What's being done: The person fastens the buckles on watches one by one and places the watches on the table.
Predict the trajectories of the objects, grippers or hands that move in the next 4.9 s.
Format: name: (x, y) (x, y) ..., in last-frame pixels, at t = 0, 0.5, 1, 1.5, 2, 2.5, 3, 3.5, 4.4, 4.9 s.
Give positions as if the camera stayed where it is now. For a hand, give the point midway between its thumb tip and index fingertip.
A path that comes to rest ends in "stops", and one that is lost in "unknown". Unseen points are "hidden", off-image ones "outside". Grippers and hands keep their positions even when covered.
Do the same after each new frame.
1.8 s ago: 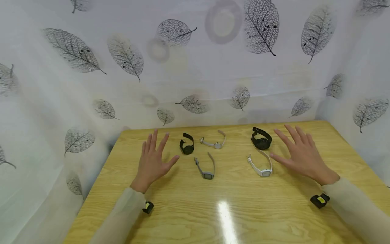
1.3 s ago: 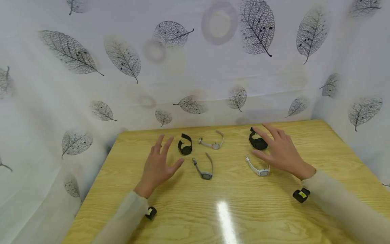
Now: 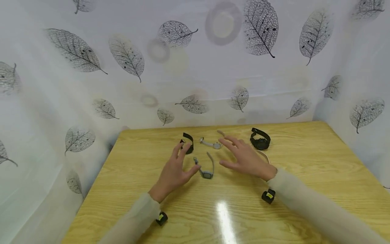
gray digital watch: (207, 174) (207, 174) (207, 174) (207, 174) (206, 174) (206, 174) (206, 174) (206, 172) (207, 160) (207, 161)
left hand: (195, 155) (198, 157) (198, 159) (200, 162) (201, 163) (199, 164) (199, 163) (201, 161) (202, 147) (202, 147)
right hand: (219, 151) (213, 154) (210, 158) (209, 160) (209, 162) (209, 161) (209, 160) (210, 158) (213, 142) (214, 140)

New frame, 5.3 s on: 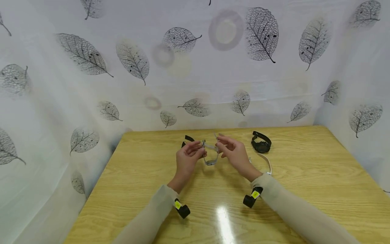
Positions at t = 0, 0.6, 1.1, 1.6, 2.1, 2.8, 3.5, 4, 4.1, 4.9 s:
gray digital watch: (210, 161) (211, 161) (211, 163) (211, 164) (211, 164) (210, 166) (210, 167) stops
left hand: (202, 146) (204, 147) (205, 149) (202, 148) (203, 147) (205, 150) (205, 152) (207, 155) (207, 155) (202, 153)
right hand: (217, 140) (216, 145) (212, 148) (213, 150) (212, 151) (211, 150) (211, 152) (209, 153) (209, 153) (209, 158)

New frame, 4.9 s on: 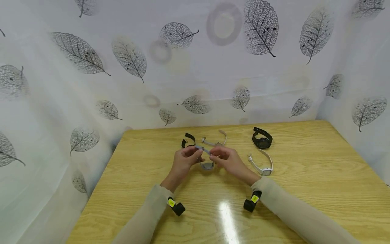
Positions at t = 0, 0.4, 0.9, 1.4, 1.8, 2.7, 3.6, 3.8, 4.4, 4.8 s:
right hand: (209, 155) (208, 156) (207, 157) (207, 156) (208, 147) (201, 144) (207, 141) stops

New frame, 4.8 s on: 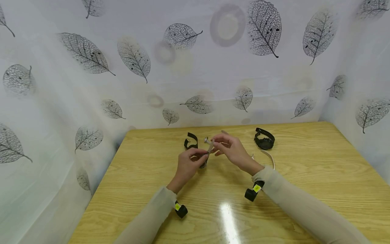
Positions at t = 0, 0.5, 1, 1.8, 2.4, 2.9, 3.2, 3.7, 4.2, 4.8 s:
left hand: (207, 155) (207, 154) (208, 155) (207, 155) (207, 154) (205, 153) (204, 152) (199, 151) stops
right hand: (212, 142) (211, 144) (212, 142) (211, 145) (210, 146) (209, 145) (209, 144) (210, 145) (208, 151) (204, 152)

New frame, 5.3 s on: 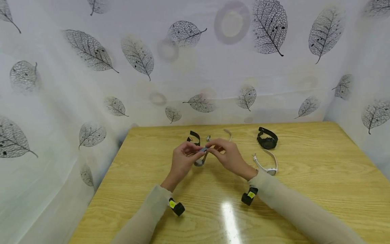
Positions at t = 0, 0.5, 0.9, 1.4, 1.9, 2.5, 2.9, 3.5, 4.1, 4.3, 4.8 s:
left hand: (201, 151) (201, 152) (202, 152) (201, 153) (200, 153) (200, 153) (199, 153) (196, 149) (194, 144) (194, 144) (197, 148)

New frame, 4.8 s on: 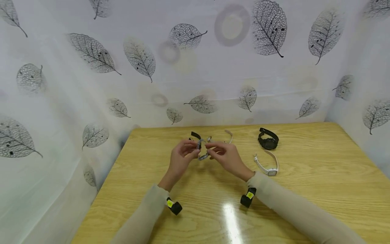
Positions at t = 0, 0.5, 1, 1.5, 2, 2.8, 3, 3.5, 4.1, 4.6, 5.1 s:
gray digital watch: (203, 155) (204, 157) (205, 160) (206, 163) stops
left hand: (198, 148) (200, 156) (200, 158) (202, 160) (202, 161) (203, 162) (203, 163) (203, 163) (201, 159) (202, 156) (214, 153)
right hand: (206, 149) (207, 151) (208, 156) (209, 158) (209, 159) (209, 160) (209, 160) (209, 160) (210, 156) (213, 153) (230, 147)

